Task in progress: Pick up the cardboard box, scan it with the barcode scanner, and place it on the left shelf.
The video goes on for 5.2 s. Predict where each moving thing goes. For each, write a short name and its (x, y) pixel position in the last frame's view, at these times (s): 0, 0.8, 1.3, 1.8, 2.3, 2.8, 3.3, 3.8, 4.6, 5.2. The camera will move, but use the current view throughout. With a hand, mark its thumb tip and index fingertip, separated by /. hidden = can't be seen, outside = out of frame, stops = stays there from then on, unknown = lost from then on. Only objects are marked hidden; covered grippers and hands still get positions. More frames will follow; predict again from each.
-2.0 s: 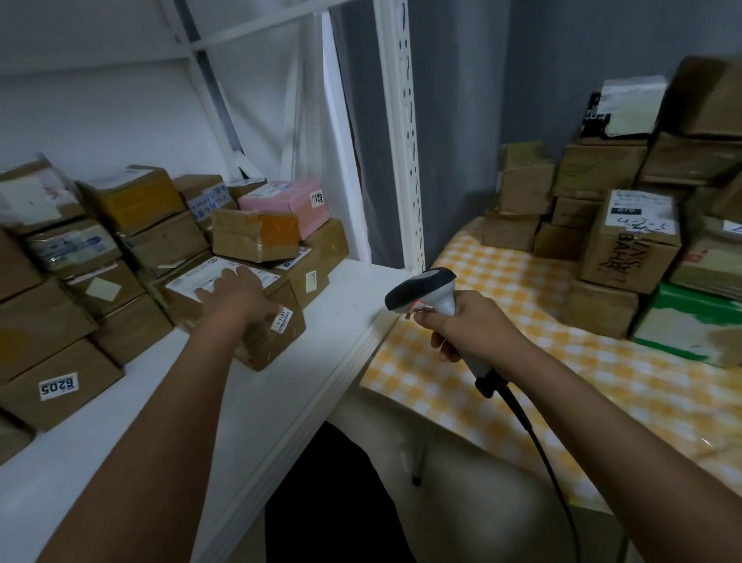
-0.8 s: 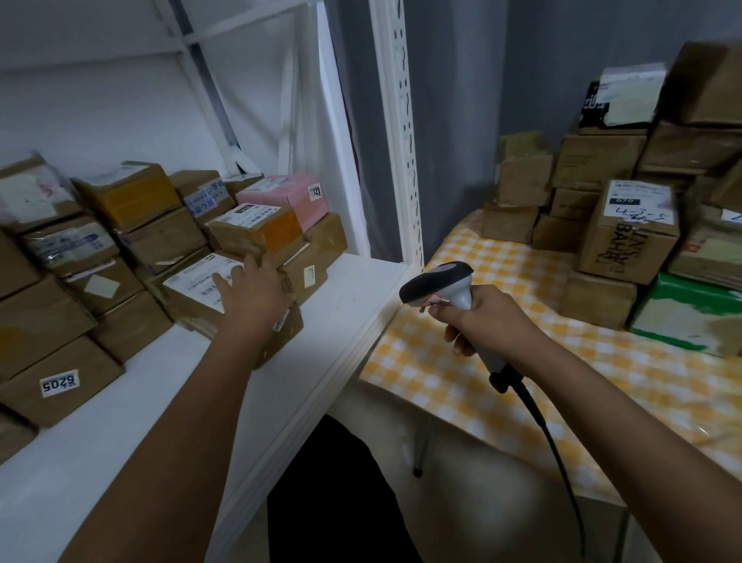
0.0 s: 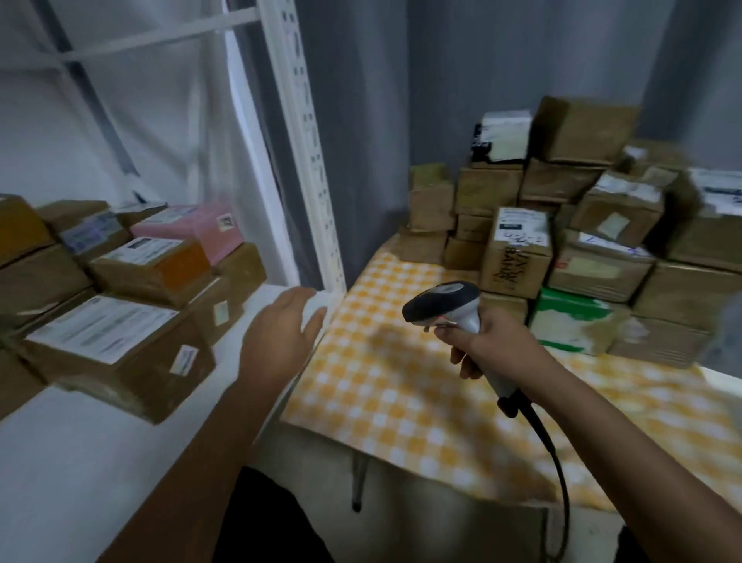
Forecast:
corded barcode scanner: (459, 313) (613, 320) (573, 306) (502, 308) (504, 312) (498, 289) (475, 282) (470, 277) (464, 277) (447, 294)
cardboard box with black lettering, marked 4-3-5: (517, 250) (531, 241) (458, 258) (395, 323) (418, 322) (395, 308) (396, 311) (396, 311) (355, 284) (296, 301)
left hand: (322, 305)/(312, 296) (555, 265)/(507, 217) (442, 293)/(418, 244) (386, 308)/(360, 293) (416, 350)/(401, 312) (409, 343)/(392, 324) (415, 339)/(389, 321) (419, 339)/(386, 320) (357, 311)/(338, 300) (307, 318)/(297, 289)
right hand: (438, 327)/(438, 332) (583, 325)/(588, 338) (545, 314)/(546, 328) (477, 312)/(477, 321) (478, 316)/(478, 331) (470, 295)/(466, 306) (447, 291)/(453, 313) (442, 289)/(450, 314) (438, 289)/(441, 306) (423, 306)/(426, 321)

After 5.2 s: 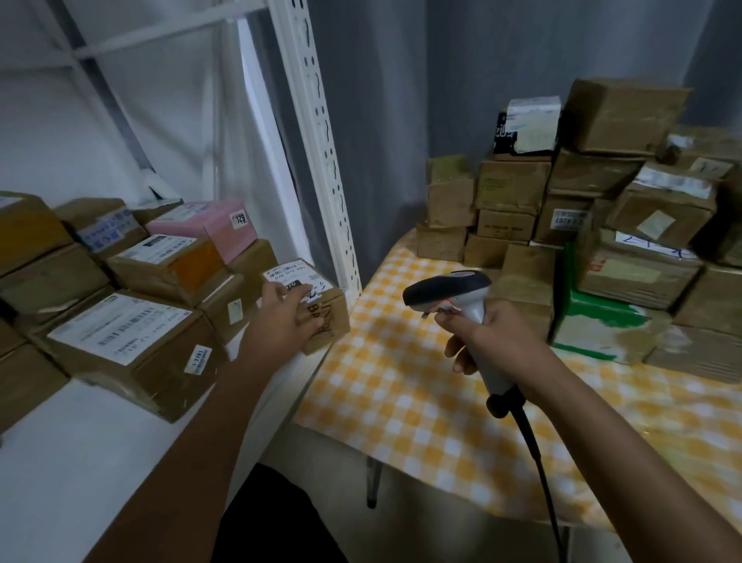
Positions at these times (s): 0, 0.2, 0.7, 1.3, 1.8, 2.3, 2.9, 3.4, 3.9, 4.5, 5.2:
corded barcode scanner: (464, 301) (458, 303) (472, 309) (604, 338) (636, 361) (557, 346) (548, 356) (549, 286) (543, 285) (543, 284) (481, 293)
cardboard box with black lettering, marked 4-3-5: (306, 302) (300, 290) (291, 279) (309, 277) stops
long tape-wrapped cardboard box: (524, 284) (524, 284) (524, 284) (524, 284) (522, 288) (439, 322) (435, 325) (441, 340) (441, 338) (438, 339) (280, 297)
left hand: (318, 320)/(307, 290) (325, 298)/(309, 280) (316, 280)/(298, 265) (536, 312)/(509, 276) (514, 301)/(494, 272) (400, 322)/(402, 313) (415, 340)/(399, 317) (417, 345)/(413, 325) (418, 344)/(417, 328) (418, 345)/(417, 323) (266, 337)/(266, 320)
right hand: (437, 313)/(440, 328) (434, 316)/(435, 329) (449, 321)/(452, 334) (575, 348)/(579, 368) (600, 367)/(605, 396) (526, 351)/(529, 374) (518, 363)/(520, 392) (522, 301)/(526, 315) (518, 307)/(516, 318) (517, 305)/(519, 314) (455, 310)/(456, 317)

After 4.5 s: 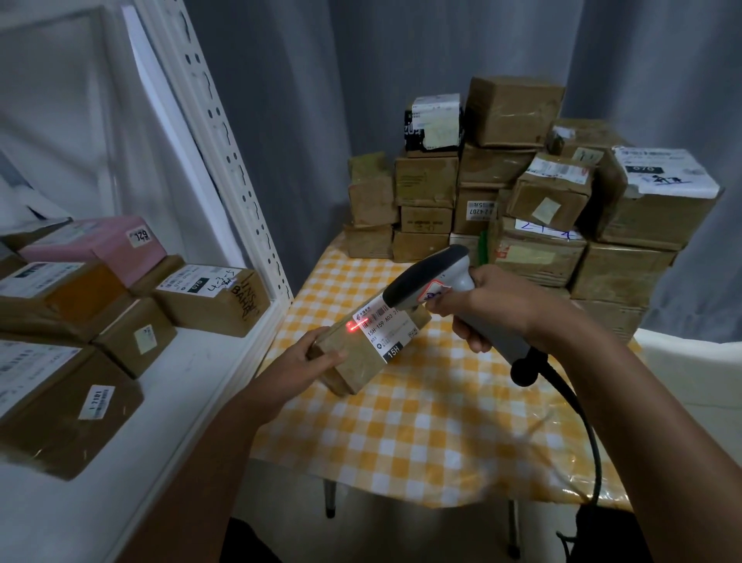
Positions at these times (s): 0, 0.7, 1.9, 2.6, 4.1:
corded barcode scanner: (449, 277) (392, 292) (431, 322) (583, 311) (646, 291)
long tape-wrapped cardboard box: (369, 340) (193, 318) (185, 332) stops
small cardboard box with red-marked label: (551, 190) (551, 190) (551, 190) (551, 190) (526, 181)
left hand: (345, 350)/(343, 327) (171, 367)/(173, 346) (262, 359)/(253, 335) (558, 190)/(510, 152) (524, 216)/(487, 154)
right hand: (427, 300)/(430, 309) (368, 313)/(372, 319) (412, 346)/(418, 358) (555, 320)/(556, 334) (608, 293)/(615, 318)

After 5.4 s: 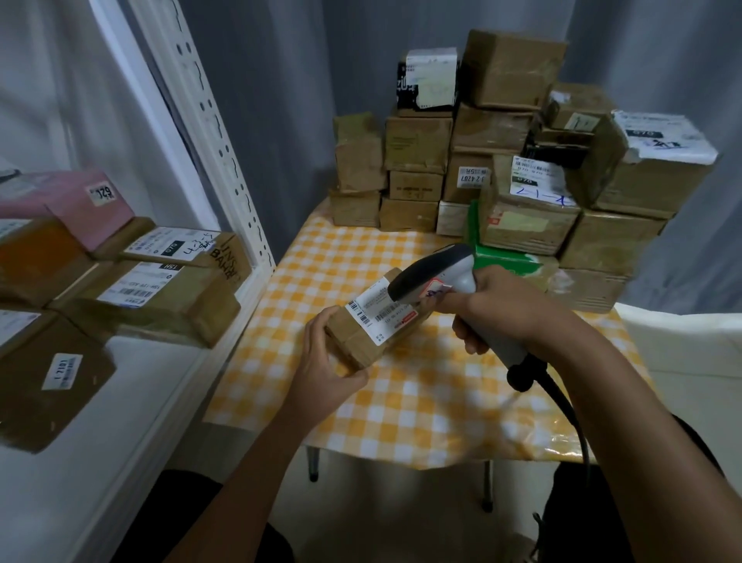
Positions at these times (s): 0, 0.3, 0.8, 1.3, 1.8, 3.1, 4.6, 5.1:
corded barcode scanner: (452, 275) (460, 277) (456, 275) (351, 255) (243, 345) (329, 347) (599, 282) (545, 276)
small cardboard box with red-marked label: (377, 317) (377, 319) (375, 316) (207, 281) outside (149, 363) (143, 369) (143, 369)
cardboard box with blue handwriting on label: (529, 205) (529, 205) (529, 205) (529, 205) (529, 205) (529, 205) (516, 192) (383, 261)
left hand: (365, 374)/(338, 311) (366, 375)/(337, 312) (368, 370)/(336, 308) (213, 346)/(132, 295) outside (184, 381)/(134, 368) (487, 184)/(482, 206) (351, 282)/(354, 289)
right hand: (428, 298)/(440, 317) (439, 304)/(450, 320) (430, 299)/(441, 317) (318, 273)/(330, 295) (216, 372)/(238, 391) (306, 369)/(320, 385) (570, 291)/(570, 306) (514, 287)/(518, 308)

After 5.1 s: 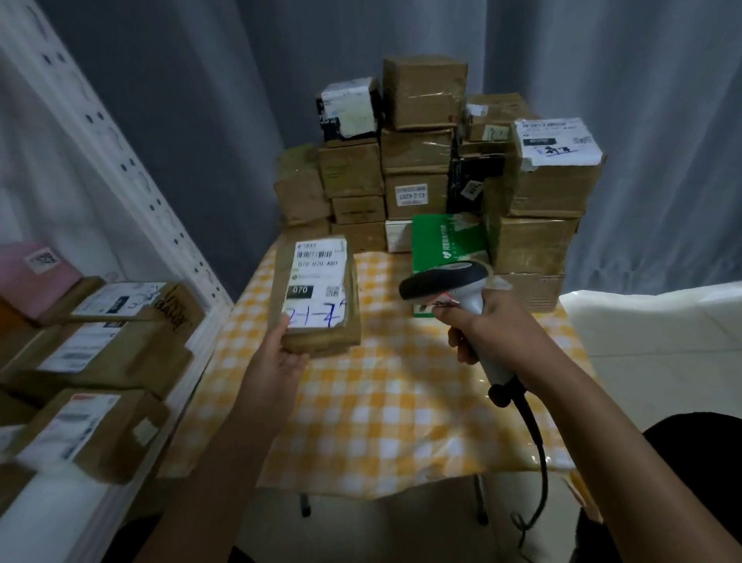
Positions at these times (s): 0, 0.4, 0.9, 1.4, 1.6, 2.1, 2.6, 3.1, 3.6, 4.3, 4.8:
corded barcode scanner: (461, 290) (392, 309) (372, 299) (381, 306) (381, 309) (385, 306) (299, 318) (126, 448) (125, 458) (191, 418) (501, 306)
cardboard box with blue handwriting on label: (317, 293) (291, 338) (286, 346) (285, 348) (286, 348) (290, 344) outside outside outside outside hidden
left hand: (288, 317)/(298, 321) (296, 372)/(303, 365) (302, 378)/(303, 360) (301, 380)/(301, 359) (300, 380)/(302, 360) (302, 379)/(299, 360) (51, 360)/(78, 323) outside outside (18, 473)/(3, 425) (395, 328)/(386, 292)
right hand: (434, 304)/(442, 324) (367, 327)/(376, 348) (340, 315)/(347, 337) (348, 323)/(357, 349) (349, 326)/(356, 349) (352, 323)/(361, 347) (273, 341)/(291, 368) (113, 484)/(141, 496) (112, 494)/(148, 504) (176, 449)/(207, 467) (480, 327)/(492, 341)

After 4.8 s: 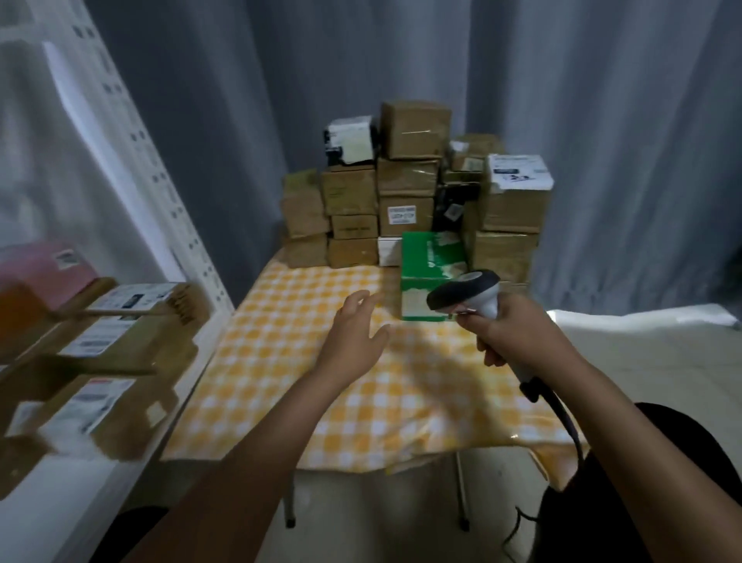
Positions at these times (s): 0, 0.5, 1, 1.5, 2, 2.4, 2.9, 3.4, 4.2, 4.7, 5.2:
corded barcode scanner: (478, 298) (538, 300) (497, 302) (423, 302) (419, 304) (393, 294) (379, 283) (381, 283) (299, 290) (250, 315) (242, 330)
green and white cardboard box: (432, 267) (433, 267) (385, 290) (306, 320) (297, 295) (308, 304) (308, 302) (307, 302) (135, 238) outside outside
left hand: (389, 322)/(381, 292) (481, 286)/(441, 254) (412, 297)/(393, 269) (267, 309)/(279, 285) (279, 300)/(254, 290) (315, 340)/(273, 329) (314, 342)/(281, 330) (313, 344)/(283, 329) (139, 285)/(115, 289) outside outside
right hand: (461, 316)/(470, 328) (517, 312)/(525, 329) (478, 314)/(482, 327) (403, 313)/(408, 329) (399, 316)/(405, 333) (372, 308)/(381, 327) (357, 303)/(363, 318) (358, 305)/(366, 324) (276, 306)/(286, 320) (228, 334)/(241, 349) (221, 352)/(234, 365)

